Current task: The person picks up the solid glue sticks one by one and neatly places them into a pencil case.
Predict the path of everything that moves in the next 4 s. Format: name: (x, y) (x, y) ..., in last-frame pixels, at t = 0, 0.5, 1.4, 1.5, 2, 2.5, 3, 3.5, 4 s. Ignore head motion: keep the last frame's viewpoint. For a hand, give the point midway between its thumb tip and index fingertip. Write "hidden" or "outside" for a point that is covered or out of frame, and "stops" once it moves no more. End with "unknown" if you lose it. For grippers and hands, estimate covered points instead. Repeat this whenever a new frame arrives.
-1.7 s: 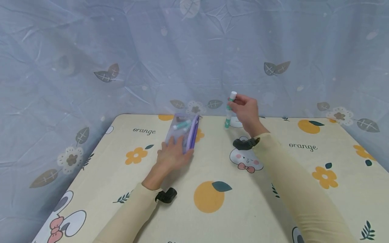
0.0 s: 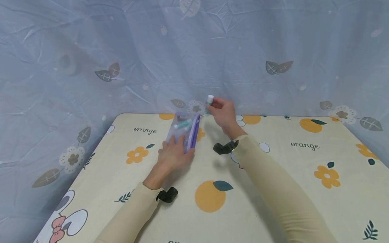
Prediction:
green glue stick with white cap: (208, 104) (206, 106) (202, 116) (202, 117) (201, 122) (201, 123) (200, 124) (198, 125) (194, 125)
right hand: (207, 104) (204, 105) (201, 114) (201, 115) (201, 120) (200, 121) (198, 123) stops

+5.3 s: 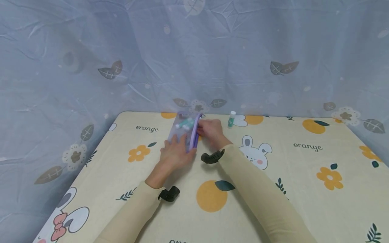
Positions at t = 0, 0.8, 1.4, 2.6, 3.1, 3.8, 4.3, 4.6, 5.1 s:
right hand: (198, 121) (200, 119) (203, 118) (204, 113) (205, 109) (208, 107) (214, 102) (220, 99) (231, 98)

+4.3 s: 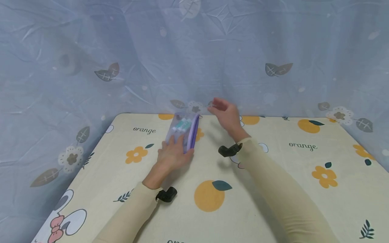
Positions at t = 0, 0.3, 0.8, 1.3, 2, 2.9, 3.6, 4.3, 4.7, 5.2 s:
green glue stick with white cap: (228, 120) (228, 120) (228, 120) (228, 120) (228, 120) (228, 120) (227, 120) (225, 119) (222, 119) (218, 119)
right hand: (210, 103) (216, 100) (228, 99) (232, 100) (230, 106) (227, 115) (227, 116) (225, 115) (222, 114) (217, 116)

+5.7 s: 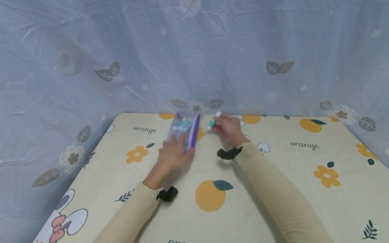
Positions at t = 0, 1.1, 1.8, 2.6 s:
green glue stick with white cap: (214, 120) (201, 125) (196, 126) (195, 126)
right hand: (214, 118) (202, 122) (196, 124) (196, 125)

